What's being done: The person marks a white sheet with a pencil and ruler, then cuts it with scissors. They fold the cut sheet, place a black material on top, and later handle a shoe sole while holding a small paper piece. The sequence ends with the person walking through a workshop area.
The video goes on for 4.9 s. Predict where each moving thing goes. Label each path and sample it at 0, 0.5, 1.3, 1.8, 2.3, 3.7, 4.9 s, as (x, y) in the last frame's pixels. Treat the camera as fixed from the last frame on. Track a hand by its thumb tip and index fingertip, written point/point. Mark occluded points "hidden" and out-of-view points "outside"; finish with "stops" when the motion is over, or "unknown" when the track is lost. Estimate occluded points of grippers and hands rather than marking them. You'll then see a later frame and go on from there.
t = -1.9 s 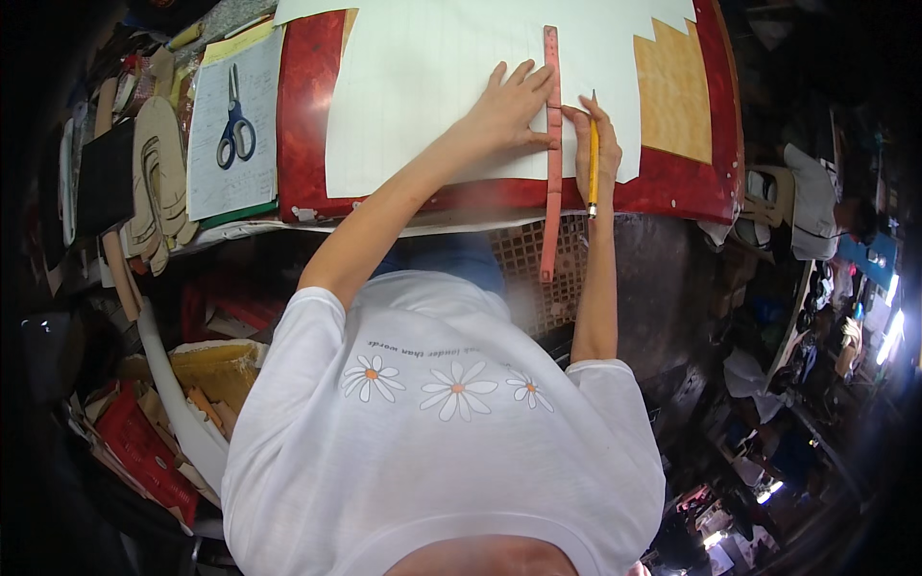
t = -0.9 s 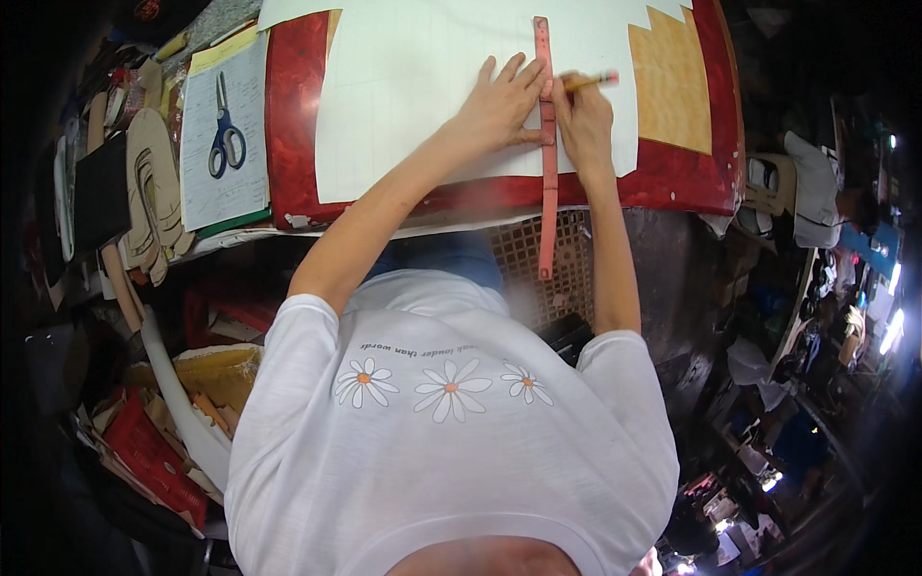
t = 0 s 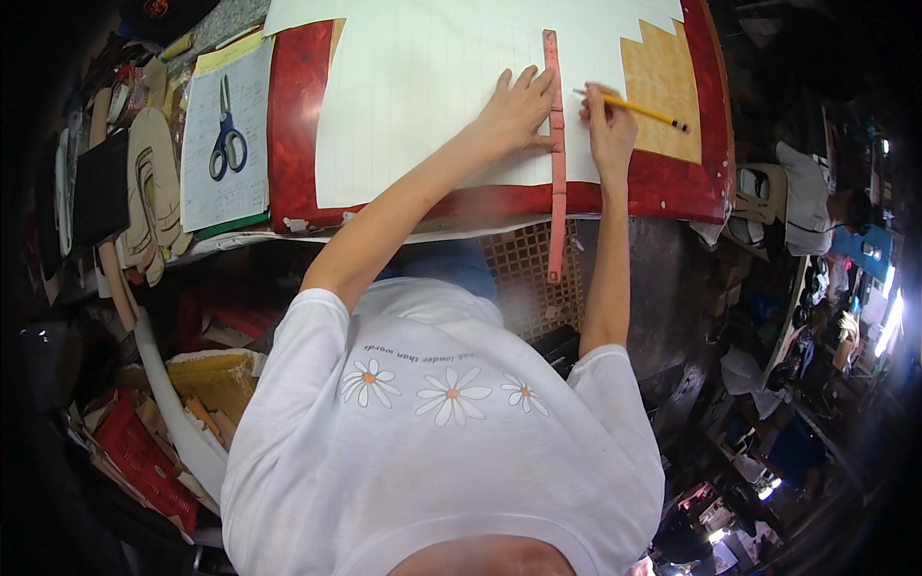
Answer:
pink flexible ruler: (558, 156) (558, 155) (551, 161) (389, 180) (387, 176) (384, 176) (575, 164)
yellow pencil: (634, 109) (604, 32) (645, 182) (526, 146) (488, 143) (537, 155) (610, 156)
left hand: (553, 141)/(551, 80) (555, 146)/(554, 81) (546, 149)/(547, 82) (375, 158)/(359, 96) (378, 167)/(355, 104) (375, 167)/(354, 102) (572, 155)/(568, 89)
right hand: (590, 88)/(587, 86) (566, 24)/(563, 29) (604, 167)/(597, 172) (497, 117)/(494, 115) (463, 110)/(466, 112) (524, 119)/(528, 116) (597, 123)/(595, 110)

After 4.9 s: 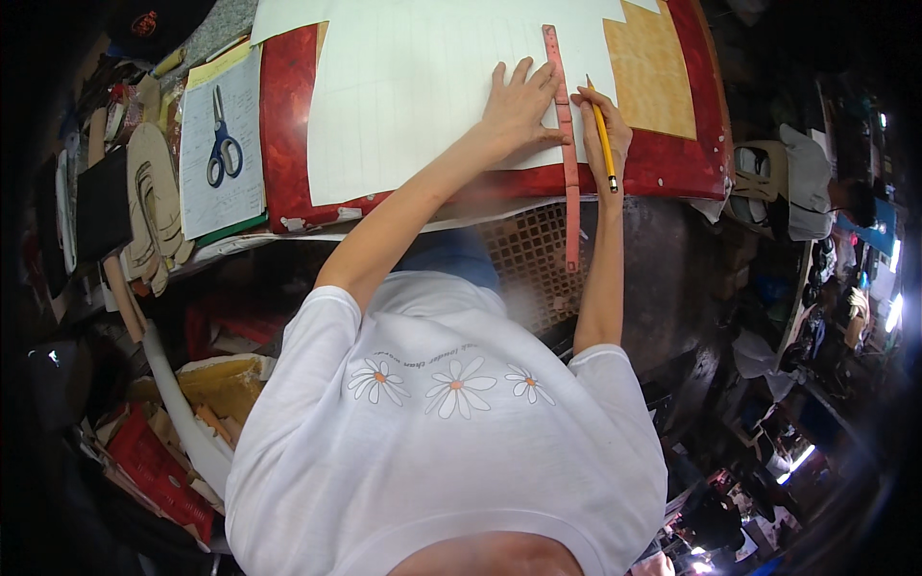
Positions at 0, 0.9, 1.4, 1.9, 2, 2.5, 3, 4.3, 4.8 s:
pink flexible ruler: (568, 147) (564, 137) (568, 138) (583, 139) (584, 137) (581, 135) (579, 136) hidden (180, 152)
yellow pencil: (602, 135) (595, 9) (594, 57) (648, 128) (645, 122) (641, 58) (609, 18) (266, 153) (207, 158)
blue-handled scissors: (222, 140) (222, 140) (222, 140) (222, 140) (222, 140) (222, 140) (222, 140) (222, 140) (223, 112)
left hand: (564, 137)/(555, 73) (556, 132)/(550, 70) (557, 131)/(554, 69) (576, 131)/(571, 69) (577, 130)/(571, 69) (571, 132)/(567, 69) (576, 134)/(568, 73) (211, 143)/(201, 138) (245, 126)/(226, 115)
right hand: (586, 103)/(583, 91) (557, 9)/(558, 13) (568, 70)/(571, 79) (617, 102)/(608, 97) (612, 99)/(604, 95) (600, 43)/(592, 50) (577, 26)/(580, 35) (274, 117)/(266, 104) (268, 142)/(247, 134)

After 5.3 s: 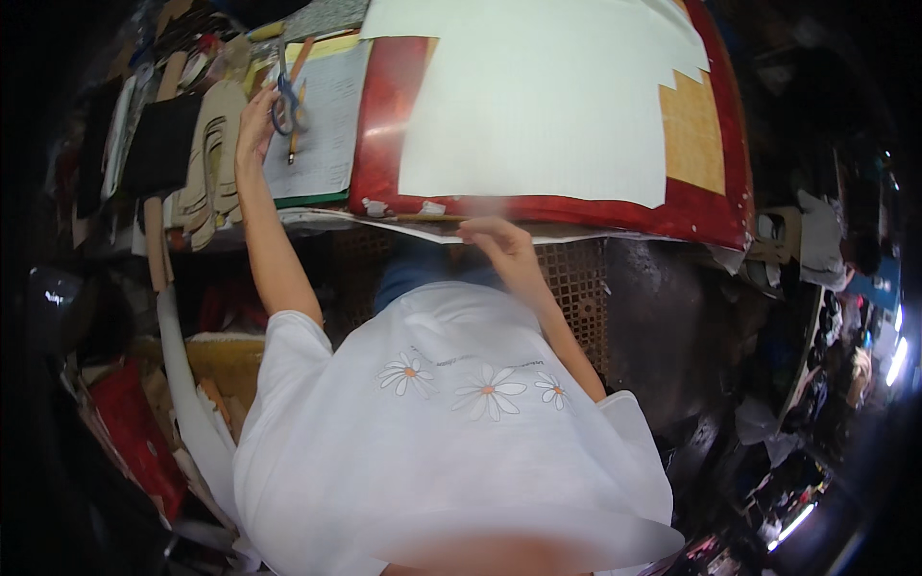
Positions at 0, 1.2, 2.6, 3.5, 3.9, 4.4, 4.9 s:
blue-handled scissors: (285, 92) (611, 251) (573, 261) (583, 241) (587, 238) (586, 239) (595, 209)
large white sheet: (536, 94) (542, 111) (500, 149) (497, 154) (494, 158) (496, 160) (504, 155)
left hand: (274, 89)/(278, 83) (433, 138)/(415, 130) (571, 217)/(569, 219) (569, 231)/(562, 233) (569, 238)/(563, 241) stops
right hand: (475, 233)/(463, 225) (581, 268)/(584, 276) (549, 281)/(550, 283) (565, 257)/(556, 264) (570, 253)/(557, 260) (565, 257)/(556, 266) (579, 223)/(566, 229)

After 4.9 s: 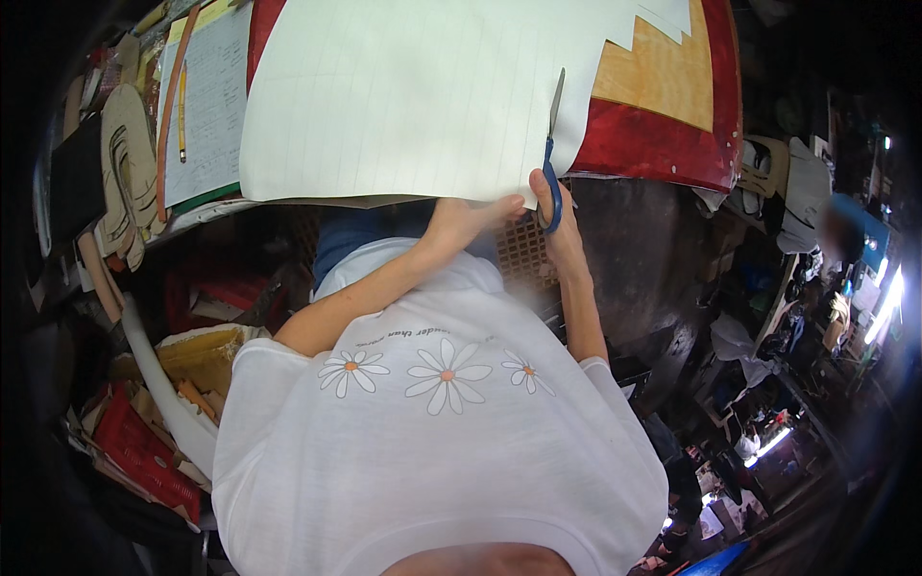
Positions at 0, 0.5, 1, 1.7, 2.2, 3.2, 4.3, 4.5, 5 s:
blue-handled scissors: (550, 150) (556, 135) (563, 109) (595, 69) (606, 59) (541, 37) (478, 19) (457, 15) (427, 13)
large white sheet: (432, 89) (435, 85) (439, 76) (447, 76) (454, 73) (439, 56) (413, 38) (405, 38) (399, 27)
left hand: (518, 197)/(513, 191) (517, 202)/(517, 201) (518, 210)/(519, 210) (514, 227)/(514, 226) (503, 225)/(503, 228) (506, 239)/(507, 243) (500, 253)/(506, 247) (497, 256)/(505, 251) (485, 265)/(496, 245)
right hand: (530, 170)/(515, 171) (543, 152)/(522, 165) (560, 117)/(534, 123) (619, 79)/(610, 115) (633, 86)/(655, 83) (571, 59)/(589, 64) (499, 43)/(543, 41) (477, 36)/(520, 33) (441, 27)/(487, 28)

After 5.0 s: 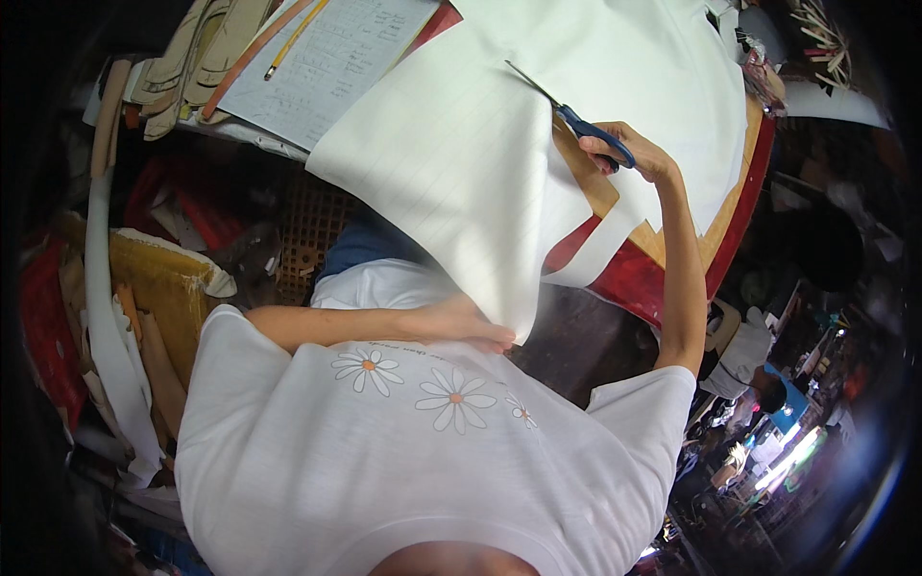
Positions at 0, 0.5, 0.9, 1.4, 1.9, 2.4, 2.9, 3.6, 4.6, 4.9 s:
blue-handled scissors: (571, 118) (533, 131) (510, 121) (563, 111) (584, 91) (563, 71) (549, 56) (537, 1) (671, 168) (676, 178)
large white sheet: (547, 115) (573, 95) (580, 93) (584, 93) (582, 75) (582, 63) (576, 59) (580, 64) (619, 98) (619, 98)
left hand: (514, 338)/(517, 323) (376, 306)/(392, 286) (356, 300)/(372, 282) (394, 307)/(393, 305) (440, 276)/(430, 269) (505, 147)/(525, 119) (500, 152)/(520, 118) (496, 161)/(513, 130) (422, 92)/(394, 53) (414, 82)/(392, 54)
right hand: (579, 141)/(599, 156) (541, 140)/(514, 169) (499, 115)/(462, 109) (580, 107)/(545, 147) (593, 111)/(606, 133) (569, 92)/(590, 114) (555, 77)/(583, 96) (563, 34)/(592, 20) (663, 178)/(669, 181) (585, 174)/(591, 161)

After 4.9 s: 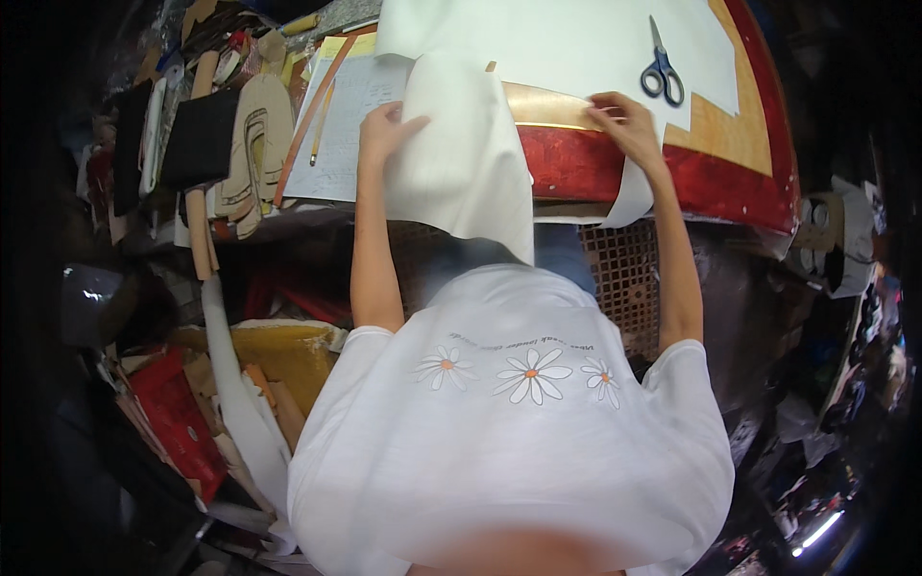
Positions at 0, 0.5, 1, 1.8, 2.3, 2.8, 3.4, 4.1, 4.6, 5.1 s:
white sheet piece with pencil lines: (461, 156) (451, 114) (522, 86) (532, 147) (544, 100) (547, 100) (561, 92) (550, 94) (613, 162) (702, 270)
black material piece: (200, 140) (200, 140) (200, 140) (200, 140) (200, 140) (200, 140) (200, 140) (209, 130) (189, 53) hidden
left hand: (424, 119)/(399, 110) (416, 7)/outside (585, 157)/(628, 145) (495, 230)/(506, 220) (525, 44)/(528, 31) outside/(643, 6) (206, 103)/(189, 133) (182, 144)/(176, 154) (156, 27)/(146, 21) unknown
right hand: (589, 112)/(591, 101) (536, 121)/(539, 102) (615, 137)/(657, 90) (621, 233)/(618, 220) (628, 82)/(637, 77) (597, 60)/(610, 39) (562, 60)/(576, 48) (568, 76)/(576, 72) (642, 140)/(641, 121) (732, 272)/(737, 245)

